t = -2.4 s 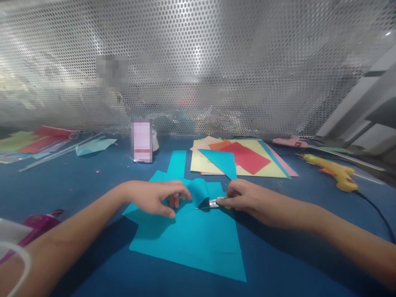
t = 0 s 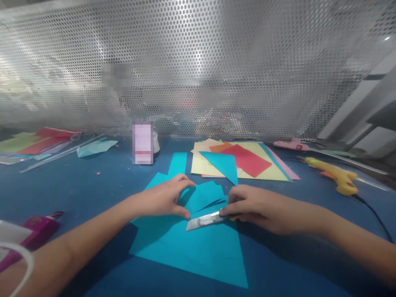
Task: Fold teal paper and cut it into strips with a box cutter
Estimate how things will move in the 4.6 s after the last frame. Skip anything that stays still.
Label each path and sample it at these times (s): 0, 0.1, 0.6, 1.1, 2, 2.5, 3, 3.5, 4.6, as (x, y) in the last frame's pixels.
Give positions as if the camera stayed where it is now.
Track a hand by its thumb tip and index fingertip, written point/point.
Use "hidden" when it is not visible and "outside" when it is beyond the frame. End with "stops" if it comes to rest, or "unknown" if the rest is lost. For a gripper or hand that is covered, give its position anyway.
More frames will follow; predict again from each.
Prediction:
yellow box cutter: (224, 217) (232, 216) (233, 214) (233, 214) (233, 214) (252, 191) (270, 184) stops
teal paper strip: hidden hidden hidden (204, 188) (181, 160) (182, 162) stops
small teal paper piece: (203, 196) (204, 196) (205, 194) (214, 196) (224, 164) stops
creased teal paper sheet: (179, 229) (179, 229) (179, 229) (179, 229) (179, 229) (179, 229) (179, 229) (179, 229) (195, 221)
left hand: (192, 218)/(196, 187) (194, 219)/(196, 190) (196, 219)/(201, 179) (199, 190)/(197, 190) (179, 171)/(179, 163) (175, 172)/(177, 167) (200, 217)/(207, 184) (199, 196)/(201, 185) (200, 201)/(204, 186)
right hand: (240, 215)/(221, 218) (242, 218)/(226, 213) (228, 198)/(225, 198) (225, 218)/(218, 193) (244, 188)/(238, 184) (259, 195)/(255, 192) (240, 198)/(230, 184) (221, 222)/(216, 190) (227, 219)/(212, 203)

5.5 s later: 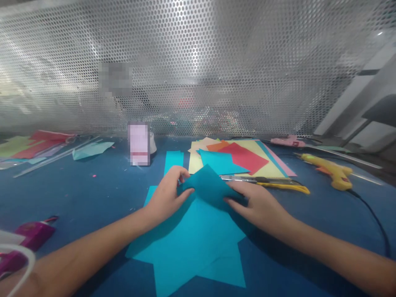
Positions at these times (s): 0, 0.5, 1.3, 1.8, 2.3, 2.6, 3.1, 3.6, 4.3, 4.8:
left hand: (190, 186)/(189, 181) (201, 224)/(203, 203) (186, 235)/(189, 197) (192, 240)/(190, 211) (188, 247)/(190, 213) (192, 248)/(189, 216) (196, 240)/(190, 215) (195, 241)/(189, 214) (195, 239)/(190, 213) (191, 240)/(194, 199)
right hand: (227, 197)/(220, 193) (227, 194)/(219, 182) (226, 232)/(201, 220) (232, 232)/(202, 232) (228, 236)/(200, 237) (229, 237)/(201, 237) (229, 236)/(200, 236) (227, 236)/(201, 237) (228, 237)/(200, 236) (221, 224)/(214, 231)

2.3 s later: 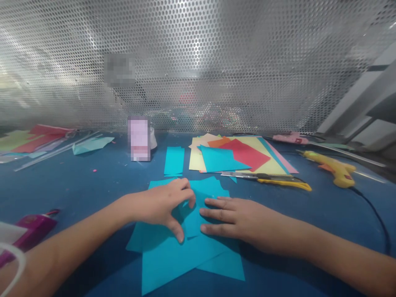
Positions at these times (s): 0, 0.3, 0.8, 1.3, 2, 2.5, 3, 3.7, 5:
left hand: (189, 242)/(191, 209) (192, 243)/(190, 211) (197, 235)/(190, 210) (196, 236)/(190, 209) (196, 235)/(191, 208) (192, 236)/(195, 195) (193, 235)/(196, 196) (193, 235)/(197, 195) (190, 238)/(213, 205)
right hand: (230, 232)/(201, 232) (231, 233)/(202, 232) (230, 232)/(201, 232) (228, 232)/(202, 232) (230, 233)/(201, 231) (223, 220)/(215, 227) (222, 200)/(211, 199) (232, 207)/(227, 212) (246, 213)/(227, 212)

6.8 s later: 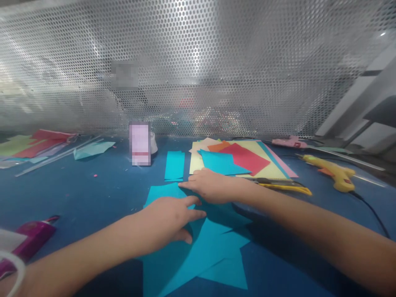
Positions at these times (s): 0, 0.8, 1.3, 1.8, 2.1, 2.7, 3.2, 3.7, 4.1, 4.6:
creased teal paper sheet: (212, 218) (213, 216) (203, 192) (208, 223) (215, 241) (210, 228) (212, 232) (222, 239) (222, 241) (229, 245)
left hand: (185, 241)/(205, 217) (203, 212)/(207, 207) (206, 188)/(199, 188) (198, 164)/(210, 182) (215, 195)/(204, 190) (193, 177)/(183, 170) (189, 167)/(182, 172) (199, 177)/(193, 179) (202, 179)/(195, 181) (203, 181)/(198, 184)
right hand: (194, 196)/(181, 189) (237, 208)/(222, 202) (231, 175)/(215, 164) (222, 185)/(230, 189) (215, 199)/(222, 204) (219, 204)/(206, 178) (213, 201)/(207, 191) (211, 205)/(234, 206) (210, 208)/(230, 209) (210, 205)/(234, 209)

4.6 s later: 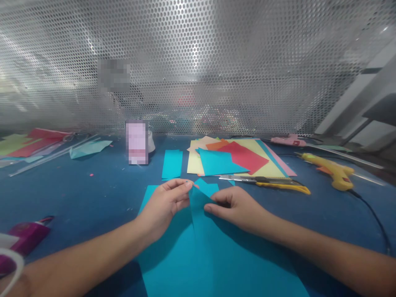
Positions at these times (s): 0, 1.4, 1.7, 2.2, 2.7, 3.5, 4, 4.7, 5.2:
creased teal paper sheet: (223, 249) (206, 236) (195, 221) (197, 227) (198, 222) (201, 206) stops
left hand: (196, 182)/(193, 185) (184, 168)/(181, 175) (175, 166)/(172, 173) (192, 201)/(201, 201) (191, 201)/(199, 207) (189, 204)/(198, 206) (195, 207)/(197, 205) stops
right hand: (205, 207)/(229, 211) (208, 202)/(204, 195) (210, 209)/(198, 182) (221, 247)/(198, 209) (235, 228)/(219, 223) (213, 190)/(206, 184) (219, 205)/(203, 213) (217, 207)/(203, 214) (216, 209)/(203, 214)

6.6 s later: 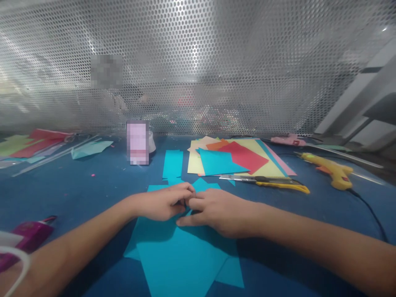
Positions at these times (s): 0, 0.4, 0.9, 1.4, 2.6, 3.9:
creased teal paper sheet: (199, 188) (199, 201) (209, 200) (212, 199) stops
left hand: (184, 208)/(193, 212) (183, 209)/(199, 209) (190, 213)/(213, 212) (203, 218)/(212, 201) (204, 210)/(201, 195) (193, 214)/(207, 214)
right hand: (205, 219)/(179, 225) (215, 211)/(195, 218) (240, 201)/(223, 213) (234, 205)/(219, 196) (231, 203)/(239, 203) (230, 201)/(228, 202)

